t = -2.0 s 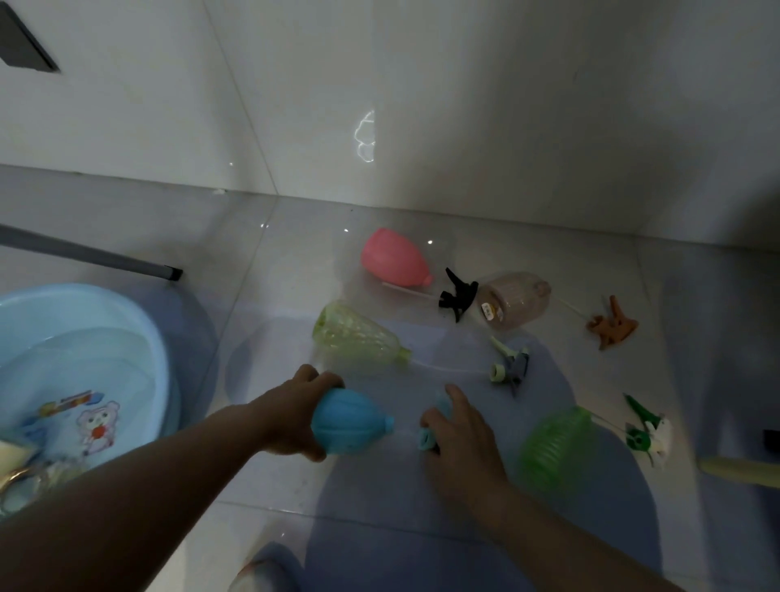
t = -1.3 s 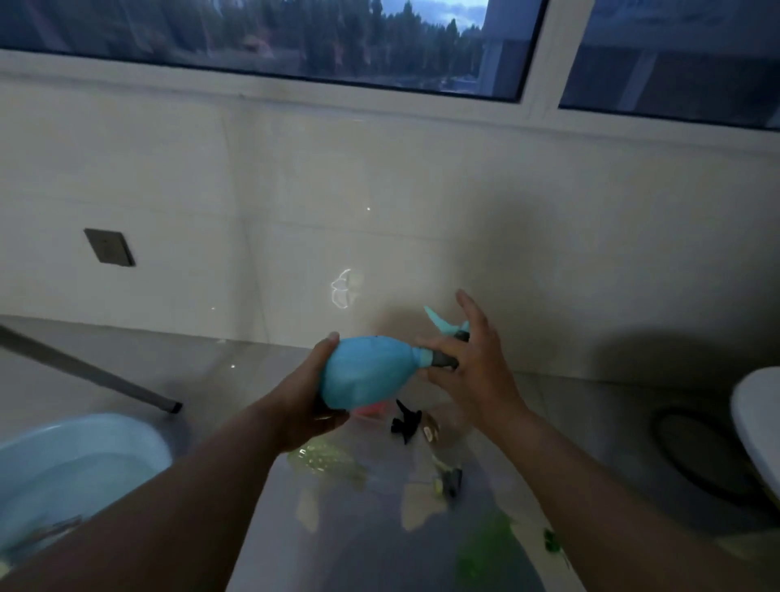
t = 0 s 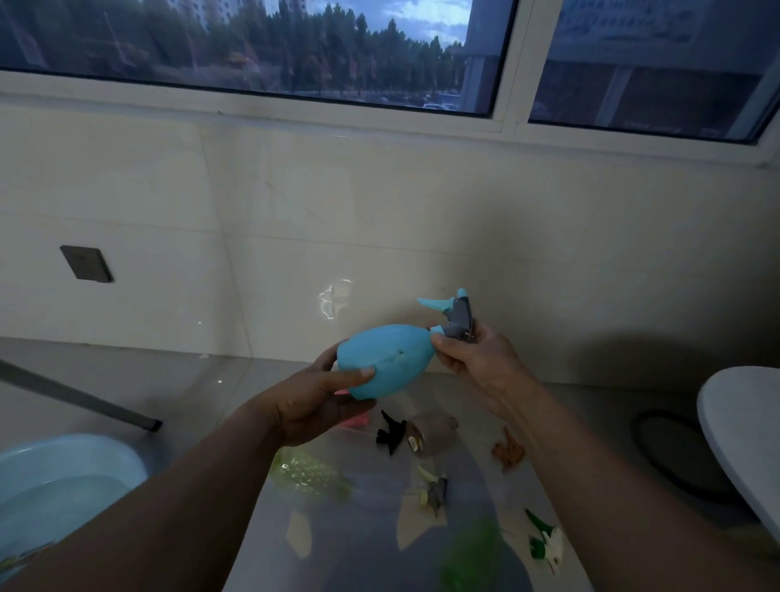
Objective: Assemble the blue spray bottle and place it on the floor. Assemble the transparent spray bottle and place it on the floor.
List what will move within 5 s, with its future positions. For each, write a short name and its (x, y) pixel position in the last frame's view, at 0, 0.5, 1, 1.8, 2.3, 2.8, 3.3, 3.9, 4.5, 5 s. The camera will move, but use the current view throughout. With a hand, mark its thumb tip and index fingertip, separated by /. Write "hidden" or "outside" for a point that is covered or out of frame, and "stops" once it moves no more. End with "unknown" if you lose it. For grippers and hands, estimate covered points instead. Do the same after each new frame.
blue bottle body: (386, 359) (395, 357) (403, 331) (375, 386) (272, 498) (252, 531) (246, 527) stops
grey spray head with blue trigger: (457, 316) (464, 320) (477, 306) (392, 330) (265, 450) (233, 499) stops
transparent yellowish bottle body: (310, 474) (310, 474) (310, 474) (310, 474) (310, 474) (310, 474) (310, 474) (310, 474) (359, 470) (391, 400)
grey spray head with pale yellow trigger: (434, 491) (434, 491) (434, 491) (434, 491) (434, 491) (434, 491) (434, 491) (433, 483) (410, 475) (457, 331)
left hand: (374, 365)/(376, 349) (378, 362)/(381, 341) (366, 302)/(394, 347) (398, 406)/(379, 343) (277, 516)/(280, 459) (243, 549)/(254, 498) (279, 578)/(245, 576) (296, 473)/(323, 434) (338, 496)/(348, 442) (384, 419)/(369, 380)
right hand: (431, 338)/(437, 317) (440, 334)/(443, 331) (453, 317)/(454, 314) (377, 362)/(387, 350) (368, 472)/(371, 456) (386, 498)/(392, 489) (384, 500)/(387, 491) (425, 479)/(445, 485) (400, 465)/(403, 467) (442, 350)/(441, 338)

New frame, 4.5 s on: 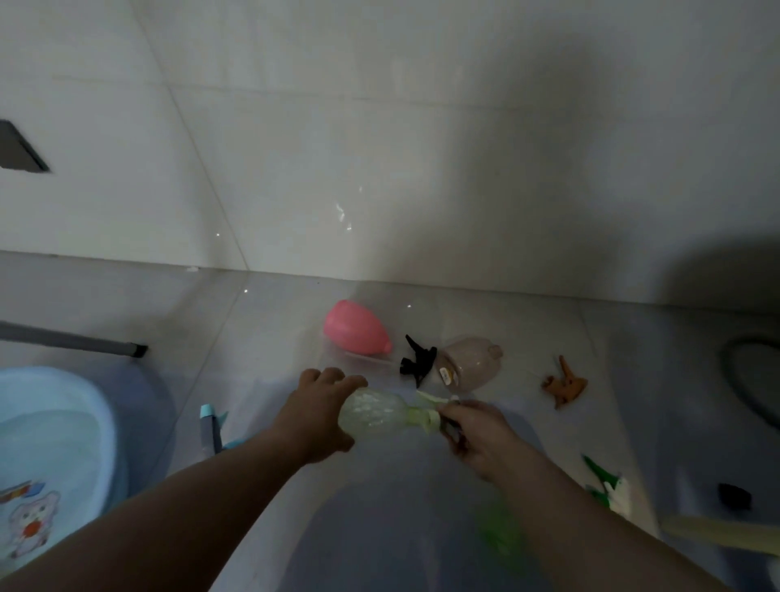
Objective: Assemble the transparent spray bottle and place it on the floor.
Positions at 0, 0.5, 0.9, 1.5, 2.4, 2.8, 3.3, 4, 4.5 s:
transparent yellowish bottle body: (380, 414) (431, 343) (426, 304) (437, 283) (497, 200) (542, 147) (491, 200) (433, 301) (315, 440)
grey spray head with pale yellow trigger: (446, 419) (577, 219) (740, 121) outside (745, 171) (763, 176) outside (500, 188) (299, 390)
left hand: (354, 444)/(365, 377) (424, 387)/(393, 309) (370, 238)/(427, 365) (383, 196)/(426, 341) (509, 113)/(408, 123) (509, 173)/(495, 15) (488, 152)/(454, 148) (342, 149)/(303, 154) (281, 265)/(276, 263)
right hand: (434, 406)/(437, 408) (537, 257)/(532, 235) (660, 203)/(608, 154) (694, 216)/(651, 151) (693, 126)/(662, 157) (704, 138)/(671, 189) (681, 142)/(692, 202) (483, 231)/(503, 261) (304, 407)/(309, 413)

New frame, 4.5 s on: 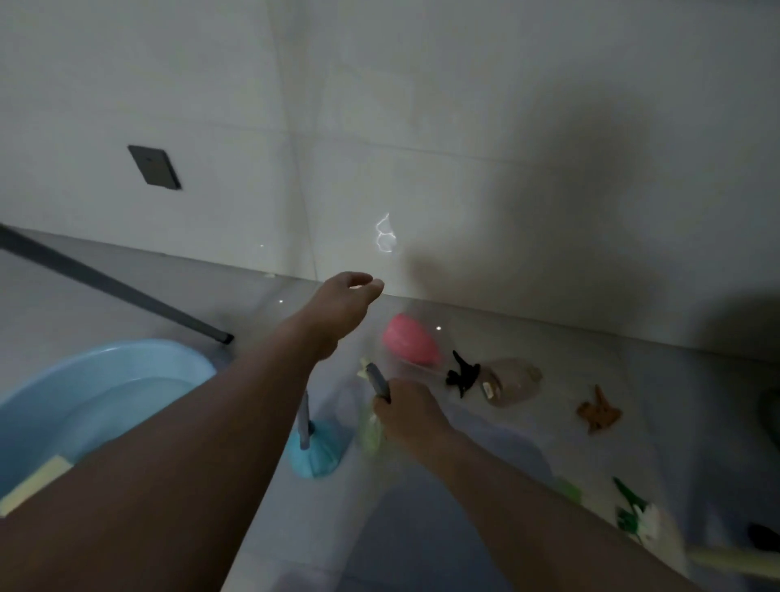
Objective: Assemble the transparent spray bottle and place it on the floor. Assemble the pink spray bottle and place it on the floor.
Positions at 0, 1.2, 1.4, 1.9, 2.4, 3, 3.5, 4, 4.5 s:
pink bottle body: (411, 341) (411, 341) (411, 341) (411, 342) (393, 303) (436, 263) (488, 253) (487, 229) (501, 223)
black spray head: (463, 375) (463, 375) (463, 375) (439, 361) (466, 288) (560, 177) (545, 205) (555, 197) (563, 223)
left hand: (382, 281)/(371, 279) (415, 338)/(432, 304) (398, 344)/(430, 311) (382, 357)/(412, 324) (378, 336)/(383, 288) (427, 309)/(415, 251) (469, 284)/(462, 246) (456, 212)/(466, 235) (479, 246)/(466, 212)
right hand: (380, 394)/(382, 401) (455, 380)/(453, 389) (451, 368)/(444, 382) (435, 357)/(433, 378) (464, 288)/(468, 294) (563, 176)/(571, 177) (544, 218)/(544, 212) (551, 213)/(553, 208) (552, 227)/(556, 235)

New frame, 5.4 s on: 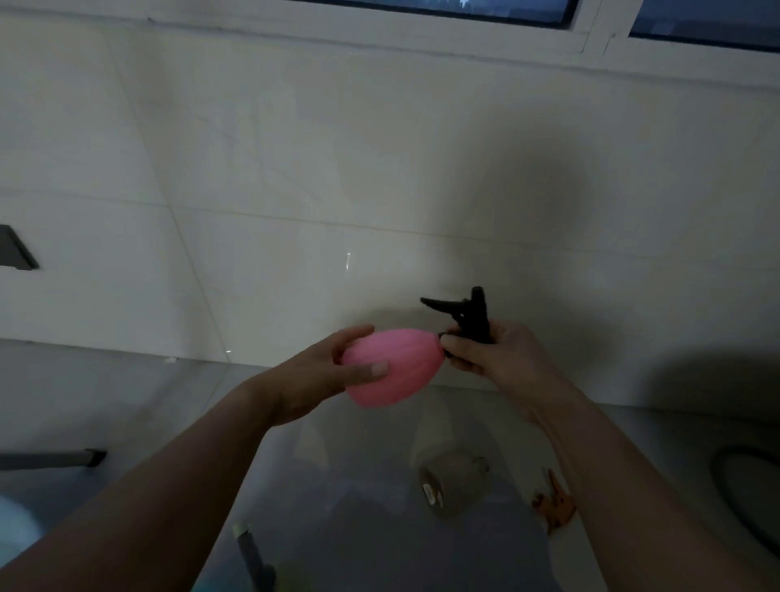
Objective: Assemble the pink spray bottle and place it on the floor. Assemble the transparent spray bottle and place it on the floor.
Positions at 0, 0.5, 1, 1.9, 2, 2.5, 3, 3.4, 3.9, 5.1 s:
pink bottle body: (391, 365) (325, 533) (325, 543) (335, 523) stops
black spray head: (468, 316) (310, 480) (309, 501) (330, 501) stops
transparent pinkish ribbed bottle body: (453, 481) (453, 481) (453, 481) (466, 477) (466, 475) (473, 475) (492, 417) (482, 354) (447, 304) (464, 372)
orange spray head: (555, 505) (555, 505) (555, 505) (551, 502) (552, 501) (526, 466) (544, 374) (561, 306) (518, 308) (526, 320)
left hand: (384, 361)/(378, 329) (335, 316)/(335, 324) (371, 360)/(363, 359) (473, 458)/(425, 431) (469, 463)/(423, 448) (479, 497)/(443, 443) (499, 442)/(472, 397) (462, 332)/(475, 350) (438, 288)/(428, 260) (448, 383)/(424, 303)
right hand: (444, 340)/(447, 334) (315, 490)/(327, 488) (312, 519)/(321, 478) (545, 477)/(568, 501) (554, 480)/(567, 510) (526, 463)/(537, 469) (546, 392)/(534, 378) (553, 328)/(544, 315) (498, 297)/(488, 301) (502, 336)/(504, 354)

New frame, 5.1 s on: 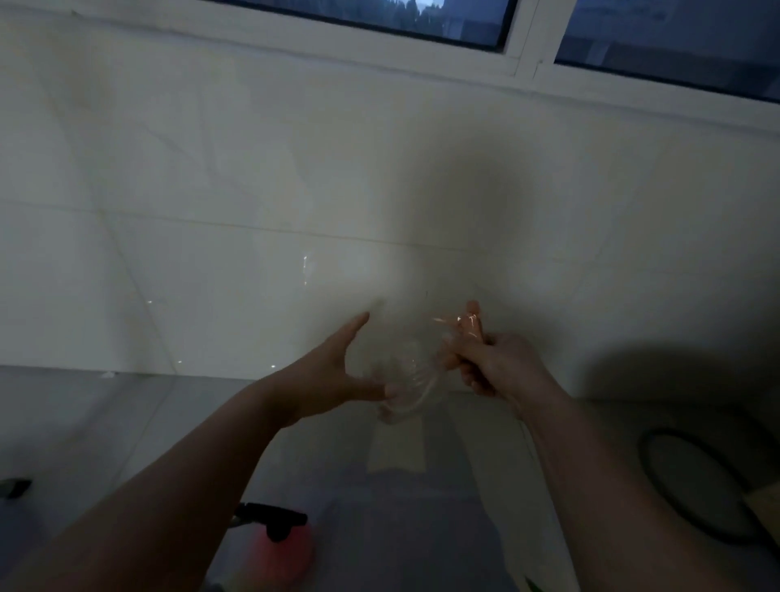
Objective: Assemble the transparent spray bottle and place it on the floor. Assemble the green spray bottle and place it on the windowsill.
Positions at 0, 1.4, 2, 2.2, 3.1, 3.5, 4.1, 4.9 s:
transparent pinkish ribbed bottle body: (411, 377) (364, 515) stops
orange spray head: (467, 326) (358, 479) stops
green ribbed bottle body: outside outside outside outside (469, 463) (416, 365) (383, 341) (410, 309)
white and green spray head: outside outside outside outside (536, 420) (509, 326) (484, 277) (520, 262)
left hand: (394, 389)/(373, 311) (501, 535)/(490, 481) outside/(467, 588) outside (504, 485)/(478, 445) (408, 333)/(421, 365) (361, 289)/(388, 342) (410, 354)/(397, 268)
right hand: (446, 341)/(449, 358) (506, 492)/(510, 468) (543, 579)/(550, 571) (540, 587)/(557, 587) (538, 430)/(541, 413) (497, 347)/(497, 319) (471, 306)/(462, 285) (487, 285)/(479, 291)

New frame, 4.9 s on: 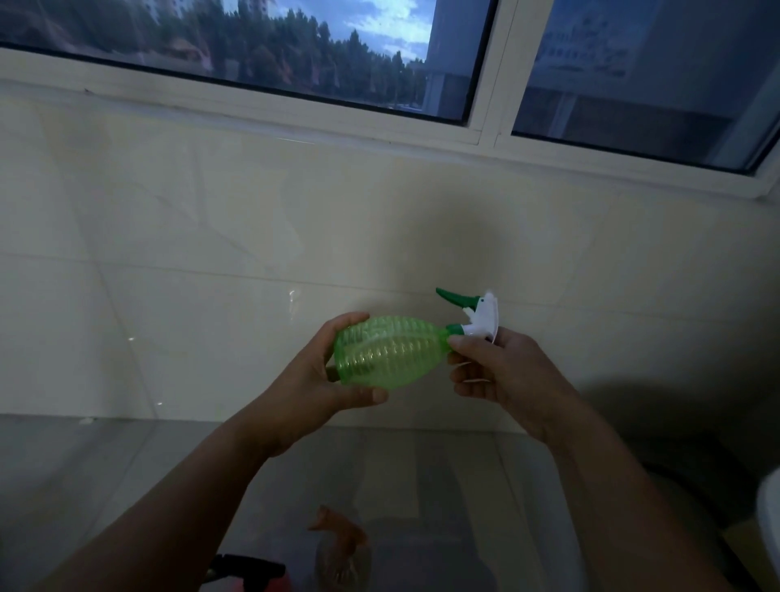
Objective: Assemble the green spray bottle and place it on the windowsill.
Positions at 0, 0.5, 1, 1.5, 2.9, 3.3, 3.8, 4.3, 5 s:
green ribbed bottle body: (390, 352) (396, 341) (410, 327) (428, 333) (421, 356) (368, 203) (295, 82) (294, 81) (293, 94)
white and green spray head: (479, 316) (482, 304) (500, 294) (506, 316) (471, 277) (362, 82) outside outside hidden
left hand: (383, 401)/(372, 321) (398, 387)/(371, 311) (379, 320)/(351, 273) (432, 390)/(422, 322) (459, 409)/(411, 325) (388, 239)/(379, 200) (302, 111)/(281, 67) (304, 113)/(258, 54) (349, 219)/(334, 175)
right hand: (453, 335)/(448, 339) (453, 303)/(443, 313) (469, 293)/(454, 300) (475, 294)/(458, 315) (437, 286)/(458, 308) (358, 220)/(398, 170) (322, 109)/(320, 75) (323, 110)/(327, 59) (354, 207)/(348, 172)

